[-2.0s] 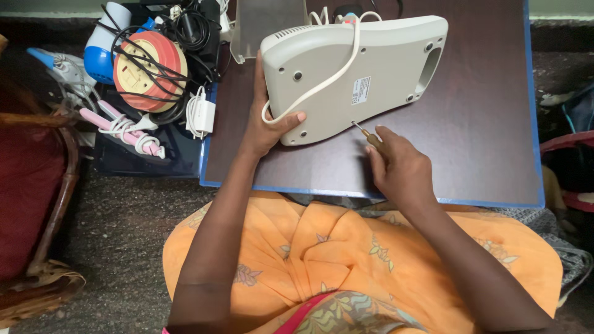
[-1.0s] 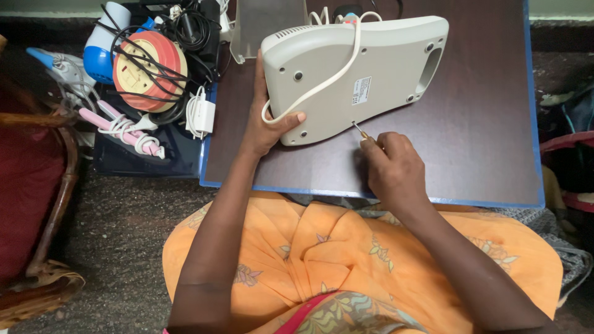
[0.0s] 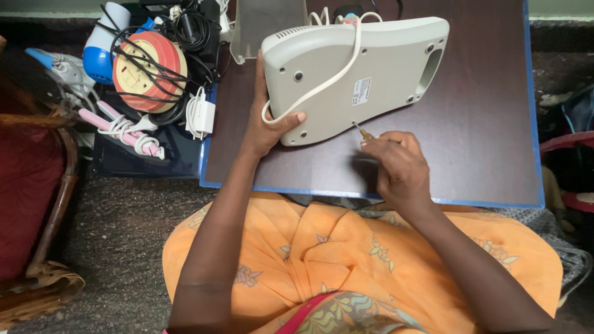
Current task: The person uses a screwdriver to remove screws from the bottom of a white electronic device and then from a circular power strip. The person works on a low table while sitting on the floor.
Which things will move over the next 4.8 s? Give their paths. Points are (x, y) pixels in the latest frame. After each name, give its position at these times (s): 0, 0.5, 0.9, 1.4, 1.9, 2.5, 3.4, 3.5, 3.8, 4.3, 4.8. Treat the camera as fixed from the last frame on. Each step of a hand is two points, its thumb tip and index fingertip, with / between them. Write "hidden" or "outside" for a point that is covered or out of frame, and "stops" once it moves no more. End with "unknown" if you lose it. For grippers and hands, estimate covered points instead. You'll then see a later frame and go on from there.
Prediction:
white electronic device with cord: (349, 80) (346, 77) (351, 76) (348, 76) (350, 69) stops
yellow-handled screwdriver: (372, 141) (409, 131) (462, 110) (537, 32) (430, 62) (414, 58) (398, 62) (399, 61) (403, 59) (394, 66) (394, 66)
left hand: (305, 116)/(259, 51) (304, 115)/(258, 48) (293, 115)/(258, 42) (259, 70)/(257, 39) (253, 65)/(257, 37) (259, 70)/(258, 36) (303, 93)/(254, 32) stops
right hand: (385, 155)/(366, 146) (406, 140)/(413, 127) (466, 115)/(475, 102) (566, 23)/(563, 23) (444, 58)/(450, 53) (414, 63)/(425, 54) (405, 77)/(405, 61) (407, 77)/(406, 56) (393, 77)/(414, 54) (400, 74)/(406, 63) (407, 81)/(396, 82)

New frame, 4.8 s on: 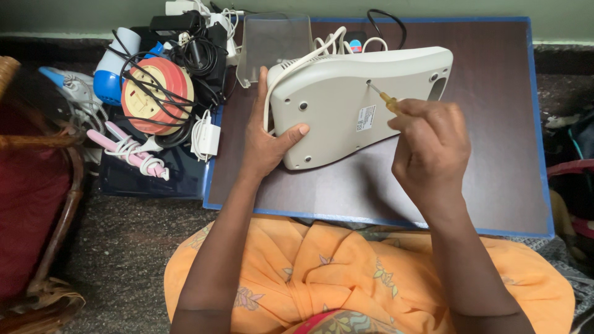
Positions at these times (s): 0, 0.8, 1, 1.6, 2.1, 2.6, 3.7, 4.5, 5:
yellow-handled screwdriver: (396, 108) (516, 111) (485, 122) (482, 109) (492, 96) (410, 128) (406, 128) (402, 130) (398, 122)
left hand: (308, 129)/(262, 69) (313, 104)/(300, 50) (340, 102)/(336, 38) (332, 100)/(350, 55) (337, 104)/(349, 57) (342, 107)/(348, 54) (345, 104)/(347, 61) (343, 107)/(345, 59) (344, 106)/(350, 52)
right hand: (409, 122)/(397, 125) (542, 105)/(550, 106) (502, 116)/(501, 121) (513, 106)/(506, 107) (503, 110)/(488, 99) (411, 136)/(416, 123) (405, 132)/(413, 122) (400, 142)/(407, 127) (390, 130)/(406, 124)

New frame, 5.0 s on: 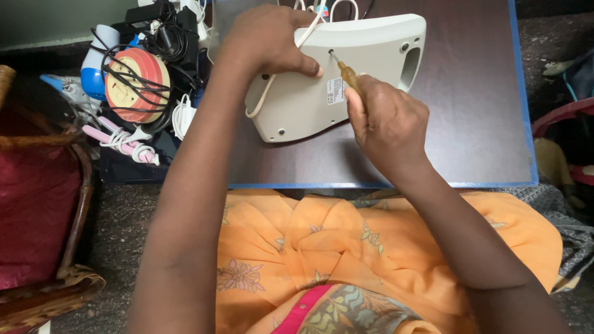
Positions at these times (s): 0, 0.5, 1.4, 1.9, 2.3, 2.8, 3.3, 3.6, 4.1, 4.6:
yellow-handled screwdriver: (353, 81) (348, 79) (351, 76) (350, 78) (352, 76) (402, 80) (364, 82) (354, 80) (363, 88) (360, 86)
right hand: (347, 91)/(359, 81) (348, 95)/(351, 81) (355, 85)/(358, 69) (353, 95)/(341, 81) (360, 97)/(351, 85) (405, 85)/(411, 79) (367, 93)/(370, 85) (360, 101)/(359, 84) (350, 99)/(379, 94) (369, 104)/(376, 92)

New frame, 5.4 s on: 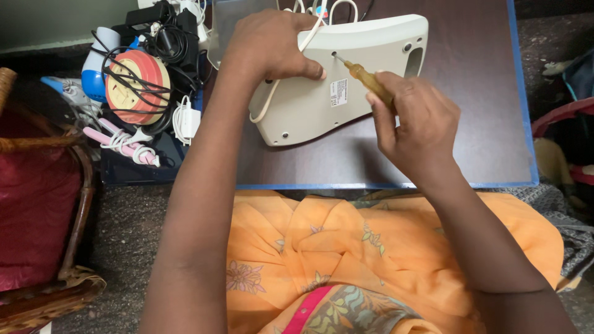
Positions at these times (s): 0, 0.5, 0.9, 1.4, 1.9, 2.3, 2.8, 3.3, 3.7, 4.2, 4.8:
white electronic device with cord: (331, 80) (330, 84) (325, 74) (321, 77) (312, 76) stops
yellow-handled screwdriver: (368, 81) (523, 36) (556, 37) (499, 48) (459, 50) (452, 54) (439, 58) (435, 59) stops
left hand: (315, 78)/(311, 19) (317, 82)/outside (376, 86)/outside (368, 84)/(378, 12) (360, 82)/(369, 8) stops
right hand: (368, 94)/(380, 80) (556, 70)/(554, 49) (584, 68)/(590, 45) (512, 50)/(520, 43) (471, 56)/(478, 50) (457, 59)/(466, 48) (441, 67)/(452, 63) (455, 52)/(465, 81) (431, 75)/(443, 63) (428, 70)/(439, 75) (428, 79)/(444, 64)

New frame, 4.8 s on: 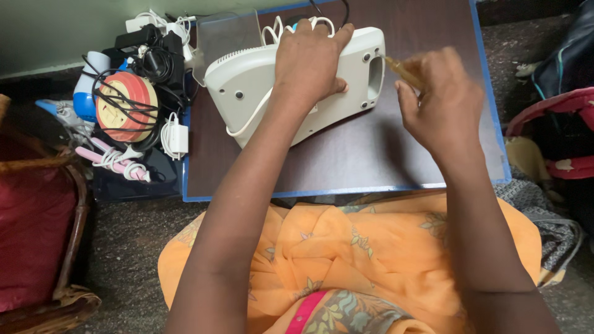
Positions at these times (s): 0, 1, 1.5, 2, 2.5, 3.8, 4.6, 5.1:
yellow-handled screwdriver: (404, 72) (396, 72) (399, 72) (402, 73) (396, 72) (418, 119) (393, 125) (391, 121)
left hand: (342, 89)/(348, 24) (342, 89)/(348, 24) (343, 88)/(348, 24) (342, 89)/(348, 25) (342, 89)/(348, 25) (343, 92)/(344, 27) (344, 88)/(341, 32) (344, 87)/(344, 36)
right hand: (400, 88)/(414, 74) (404, 74)/(402, 89) (403, 82)/(405, 73) (401, 78)/(408, 78) (402, 71)/(408, 80) (418, 120)/(423, 108) (387, 125)/(392, 104) (390, 118)/(397, 119)

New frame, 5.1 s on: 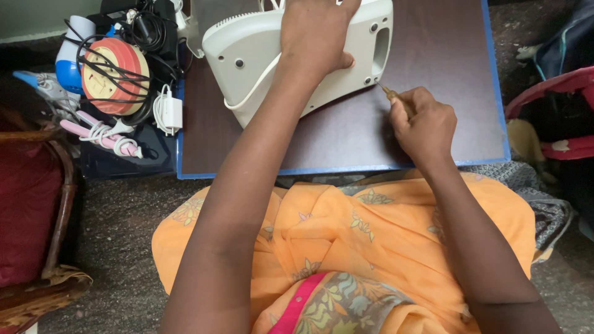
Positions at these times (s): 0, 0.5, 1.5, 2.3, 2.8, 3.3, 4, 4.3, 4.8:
white electronic device with cord: (298, 61) (300, 65) (299, 58) (293, 49) (293, 45) stops
yellow-handled screwdriver: (394, 98) (394, 98) (408, 80) (403, 63) (405, 46) (398, 49) (405, 53) stops
left hand: (347, 63)/(349, 6) (340, 53)/(329, 14) (266, 90)/(203, 36) (249, 70)/(200, 18) (253, 69)/(201, 19) stops
right hand: (394, 95)/(400, 97) (399, 94)/(403, 100) (408, 83)/(415, 76) (400, 68)/(411, 59) (404, 50)/(417, 40) (399, 43)/(423, 43) (412, 53)/(441, 55) (404, 46)/(433, 34) (408, 55)/(432, 51)

